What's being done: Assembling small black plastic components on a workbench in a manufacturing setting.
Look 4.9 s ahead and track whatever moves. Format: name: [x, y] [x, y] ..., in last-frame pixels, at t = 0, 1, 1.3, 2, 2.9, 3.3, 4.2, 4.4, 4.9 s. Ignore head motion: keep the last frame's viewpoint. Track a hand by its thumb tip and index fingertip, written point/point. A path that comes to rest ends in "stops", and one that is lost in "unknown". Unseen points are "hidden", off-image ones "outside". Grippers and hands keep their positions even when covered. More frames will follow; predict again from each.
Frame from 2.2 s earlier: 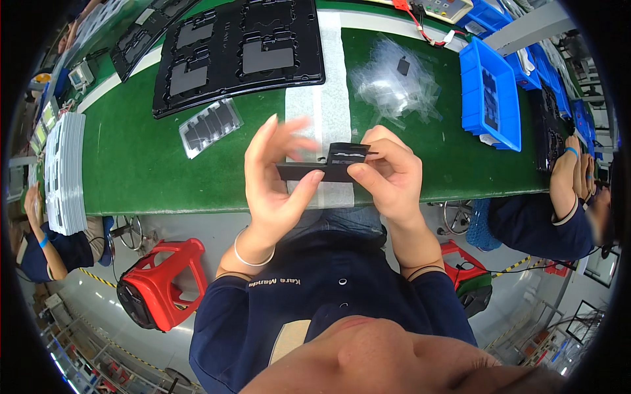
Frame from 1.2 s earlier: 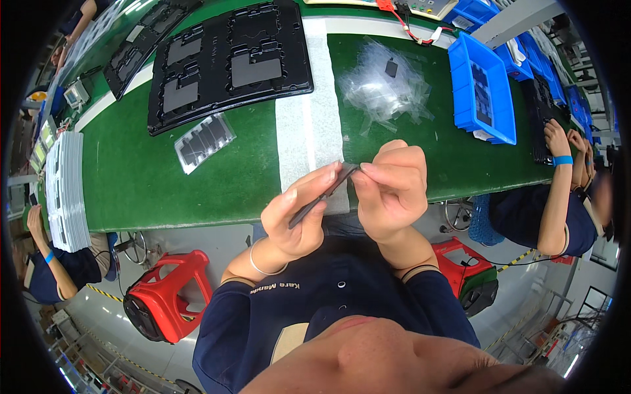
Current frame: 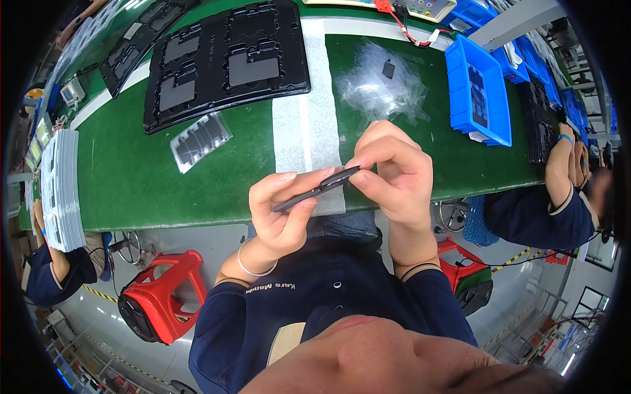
black L-shaped battery: [315, 190] [308, 177] [311, 172] [301, 174] [302, 173] [305, 181] [262, 27] [254, 27] [251, 23]
left hand: [311, 201]/[289, 174] [293, 181]/[310, 167] [291, 174]/[315, 163] [279, 176]/[299, 160] [288, 176]/[306, 157] [308, 191]/[318, 168] [250, 33]/[252, 23] [239, 43]/[239, 32] [201, 156]/[189, 131]
right hand: [347, 179]/[352, 165] [328, 175]/[326, 144] [332, 173]/[341, 145] [334, 154]/[335, 152] [332, 145]/[334, 142] [334, 163]/[336, 155] [348, 183]/[345, 173] [346, 183]/[343, 174] [343, 186]/[340, 179]

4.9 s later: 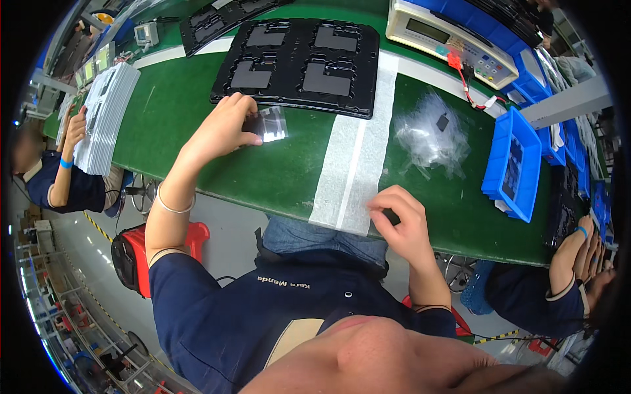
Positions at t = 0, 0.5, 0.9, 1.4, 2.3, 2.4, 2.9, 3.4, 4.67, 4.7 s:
black L-shaped battery: [267, 38] [267, 38] [267, 38] [267, 38] [267, 38] [267, 38] [267, 38] [263, 40] [369, 169] [370, 171]
clear strip of black adhesive tabs: [264, 125] [260, 130] [302, 157] [331, 174] [334, 153] stops
left hand: [255, 142]/[253, 115] [247, 124]/[241, 119] [288, 159]/[290, 152] [340, 159]/[342, 154] [287, 104]/[296, 73] [290, 103]/[302, 71] [277, 47]/[270, 36] [252, 39]/[247, 26] [354, 168]/[351, 185] [355, 169]/[350, 185]
right hand: [373, 213]/[373, 206] [375, 206]/[375, 198] [371, 185]/[364, 157] [363, 189]/[361, 179] [425, 137]/[431, 126] [422, 140]/[427, 128] [428, 137]/[432, 123] [425, 137]/[428, 125] [380, 151]/[374, 151] [378, 152]/[374, 153]

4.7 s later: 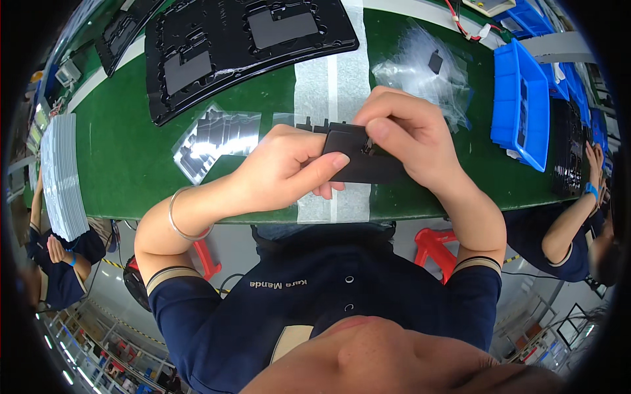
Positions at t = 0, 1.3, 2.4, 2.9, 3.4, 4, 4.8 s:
black L-shaped battery: [359, 163] [348, 152] [358, 165] [354, 140] [390, 136] [383, 148] [377, 153]
clear strip of black adhesive tabs: [302, 123] [302, 123] [302, 123] [306, 130] [310, 136] [309, 144] [309, 145]
left hand: [337, 155]/[336, 173] [336, 143]/[340, 164] [345, 157]/[338, 178] [328, 146]/[335, 149] [300, 193]/[320, 156] [304, 182]/[322, 159] [305, 181]/[322, 162]
right hand: [365, 130]/[358, 129] [356, 144]/[351, 103] [358, 130]/[363, 127] [376, 141]/[376, 95] [393, 186]/[386, 148] [394, 192]/[370, 138] [389, 198]/[365, 148]

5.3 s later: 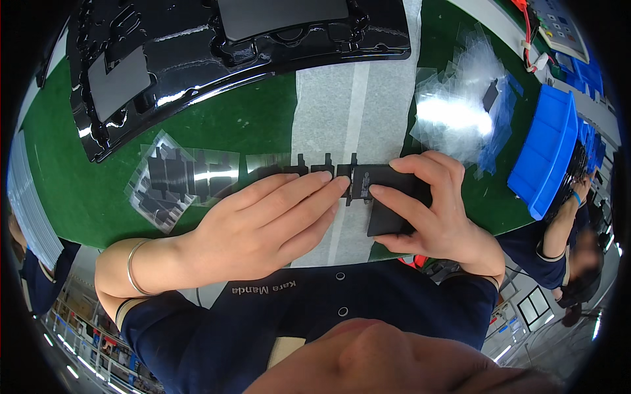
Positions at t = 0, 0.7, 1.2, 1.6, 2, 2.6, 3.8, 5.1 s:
black L-shaped battery: [388, 192] [389, 192] [389, 193] [388, 192] [388, 192] [408, 213] [338, 273] [352, 262]
clear strip of black adhesive tabs: [302, 170] [302, 170] [302, 170] [301, 168] [303, 167] [389, 144] [368, 210] [368, 210]
right hand: [391, 237]/[378, 191] [390, 237]/[379, 190] [390, 238]/[379, 191] [391, 236]/[377, 189] [391, 236]/[376, 194] [415, 207]/[424, 185] [349, 265]/[360, 249] [369, 265]/[386, 249]

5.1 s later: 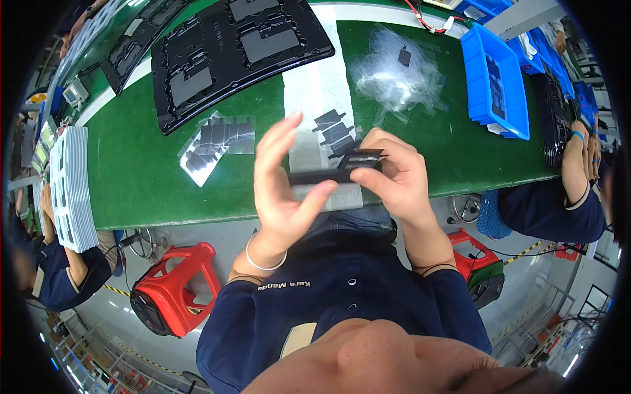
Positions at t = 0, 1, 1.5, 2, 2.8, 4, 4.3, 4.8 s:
black L-shaped battery: [333, 174] [324, 188] [324, 184] [322, 186] [322, 184] [321, 183] [320, 177] [318, 179]
left hand: [336, 182]/[297, 128] [329, 194]/[286, 169] [325, 199]/[293, 156] [321, 194]/[297, 156] [320, 187]/[320, 173] [312, 186]/[314, 172] [310, 180]/[313, 162] [296, 176]/[307, 160]
right hand: [347, 174]/[358, 161] [340, 173]/[361, 161] [353, 171]/[356, 153] [351, 176]/[359, 163] [341, 178]/[338, 151] [353, 160]/[354, 155] [354, 157]/[347, 147] [350, 144]/[341, 149]

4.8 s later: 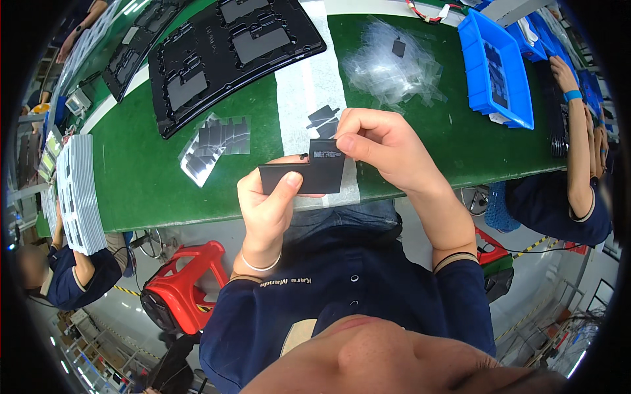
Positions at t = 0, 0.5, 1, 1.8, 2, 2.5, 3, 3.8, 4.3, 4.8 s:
black L-shaped battery: [312, 176] [311, 183] [316, 183] [311, 201] [308, 200] [302, 192] [303, 188] [304, 188] [307, 187] [289, 172]
left hand: [290, 174]/[301, 158] [287, 177]/[308, 155] [297, 175]/[321, 152] [295, 202]/[308, 177] [291, 200]/[301, 174] [280, 194]/[290, 167] [281, 185]/[291, 159] [282, 187]/[293, 161] [292, 185]/[300, 159] [285, 175]/[289, 148]
right hand: [340, 140]/[333, 146] [358, 164]/[350, 151] [372, 162]/[365, 152] [338, 160]/[343, 181] [332, 167]/[343, 178] [336, 152]/[332, 164] [342, 158]/[337, 157] [349, 162]/[335, 160] [338, 164]/[338, 164] [304, 153]/[315, 151]

